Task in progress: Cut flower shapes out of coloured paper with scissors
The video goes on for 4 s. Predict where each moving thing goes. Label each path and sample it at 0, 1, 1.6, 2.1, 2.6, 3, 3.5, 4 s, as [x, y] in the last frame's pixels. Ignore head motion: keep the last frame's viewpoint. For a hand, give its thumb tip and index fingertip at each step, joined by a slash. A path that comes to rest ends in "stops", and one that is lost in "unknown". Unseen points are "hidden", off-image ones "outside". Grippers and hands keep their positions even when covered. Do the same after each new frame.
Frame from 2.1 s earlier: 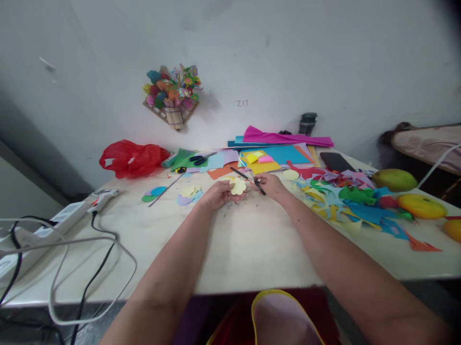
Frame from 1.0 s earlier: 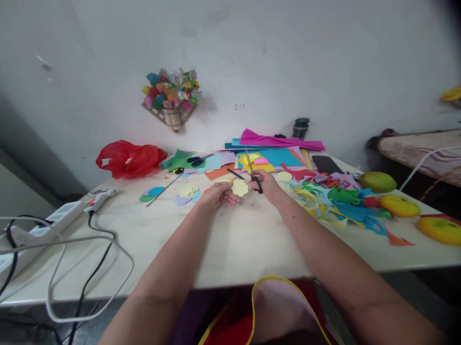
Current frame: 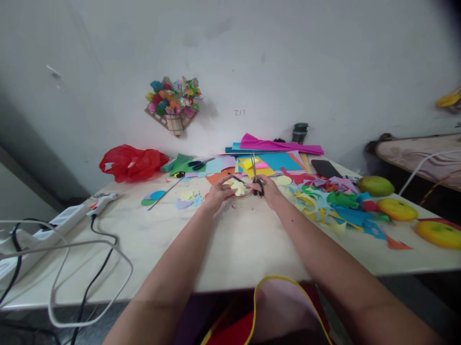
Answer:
black-handled scissors: [256, 179] [250, 182] [252, 186] stops
pale yellow paper flower: [238, 188] [238, 189] [229, 182] [213, 187] [199, 191] [188, 194] stops
left hand: [239, 190]/[234, 176] [237, 187]/[233, 190] [229, 180]/[224, 184] [189, 185]/[189, 185] [198, 184]/[196, 182] [225, 192]/[218, 185] stops

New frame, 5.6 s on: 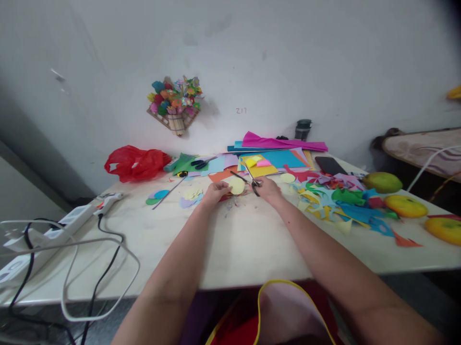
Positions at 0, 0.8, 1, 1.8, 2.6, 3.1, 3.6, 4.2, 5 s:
black-handled scissors: [254, 181] [254, 193] stops
orange paper flower: hidden hidden hidden [272, 188] [272, 188] [270, 186] [264, 179] [244, 190] [244, 190]
right hand: [250, 188]/[254, 182] [251, 188]/[251, 187] [247, 181]/[245, 185] [240, 187]/[249, 192] [271, 188]/[273, 181] [271, 192]/[276, 189] [260, 178]/[264, 181] [242, 189]/[245, 190] [242, 189]/[248, 192]

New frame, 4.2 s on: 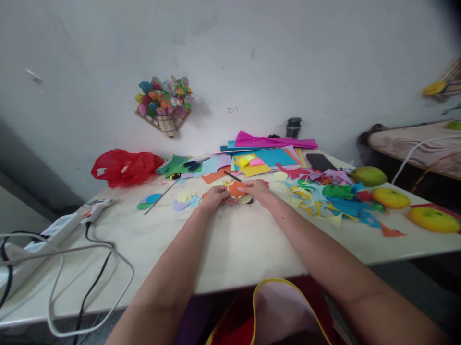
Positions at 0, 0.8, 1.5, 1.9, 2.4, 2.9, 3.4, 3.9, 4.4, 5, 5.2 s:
left hand: [235, 192]/[230, 193] [230, 191]/[229, 191] [235, 191]/[230, 193] [234, 190]/[228, 192] [234, 191]/[230, 192] [235, 191]/[228, 192] [235, 191]/[228, 192] [233, 188]/[228, 191] [229, 186]/[228, 190] [232, 183]/[233, 186] [237, 187]/[234, 186]
right hand: [236, 189]/[239, 190] [236, 189]/[242, 191] [235, 190]/[242, 192] [242, 174]/[241, 181] [235, 188]/[243, 190] [235, 187]/[244, 191] [236, 187]/[243, 191] [235, 187]/[244, 191] [237, 187]/[244, 190] [241, 183]/[248, 187] [240, 181]/[249, 187]

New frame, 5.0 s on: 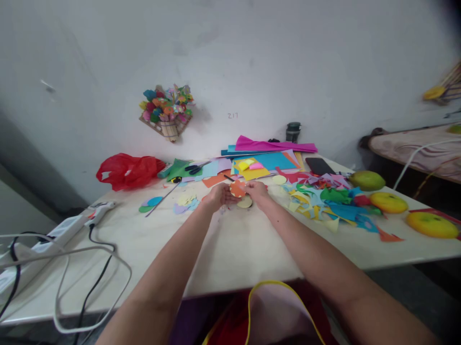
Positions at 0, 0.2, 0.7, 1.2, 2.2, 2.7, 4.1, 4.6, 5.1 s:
black-handled scissors: hidden hidden hidden hidden hidden hidden [244, 190] [240, 188] [240, 176]
pale yellow paper circle: [238, 190] [238, 190] [229, 189] [229, 190] [230, 190] [228, 189] [223, 187] stops
pale yellow paper circle: [245, 202] [245, 202] [245, 202] [245, 202] [245, 202] [245, 202] [245, 202] [244, 192] [243, 195]
orange paper flower: [238, 189] [238, 189] [229, 188] [229, 189] [230, 189] [228, 188] [223, 186] stops
left hand: [232, 187]/[232, 190] [236, 191]/[233, 190] [232, 191]/[229, 190] [230, 192]/[228, 191] [232, 189]/[227, 193] [230, 188]/[227, 191] [225, 186]/[221, 189] stops
right hand: [240, 187]/[247, 191] [239, 185]/[247, 191] [231, 178]/[235, 187] [227, 186]/[235, 188] [228, 184]/[235, 189] unknown

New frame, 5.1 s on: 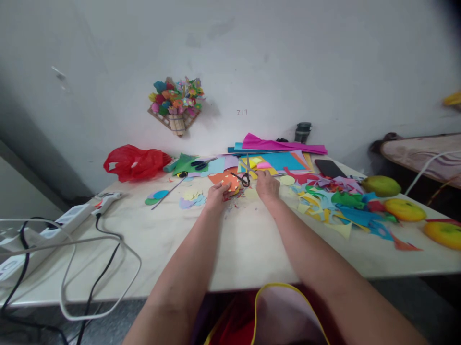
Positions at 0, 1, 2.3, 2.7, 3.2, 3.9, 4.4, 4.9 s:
black-handled scissors: [248, 173] [245, 182] [246, 187] stops
right hand: [259, 177]/[256, 173] [245, 176]/[240, 178] [242, 188]/[244, 192] [242, 191]/[246, 195] [242, 192]/[244, 197] stops

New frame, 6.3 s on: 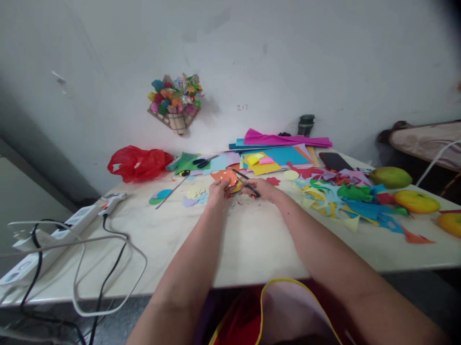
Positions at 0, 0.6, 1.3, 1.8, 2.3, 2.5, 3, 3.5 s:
black-handled scissors: [244, 183] [248, 185] [254, 191] [255, 194] [252, 197] stops
pale yellow paper circle: [228, 179] [227, 181] [222, 185] [224, 192] [225, 193] stops
orange paper flower: [228, 178] [227, 180] [222, 184] [224, 191] [225, 192] stops
left hand: [232, 178]/[229, 178] [233, 179]/[228, 182] [224, 185]/[222, 185] [225, 191]/[224, 191] [225, 193]/[225, 191] [225, 194]/[227, 192] stops
right hand: [240, 191]/[240, 188] [245, 189]/[246, 193] [253, 199]/[251, 197] [255, 203]/[252, 201] [253, 206]/[251, 205] [254, 207]/[250, 205] stops

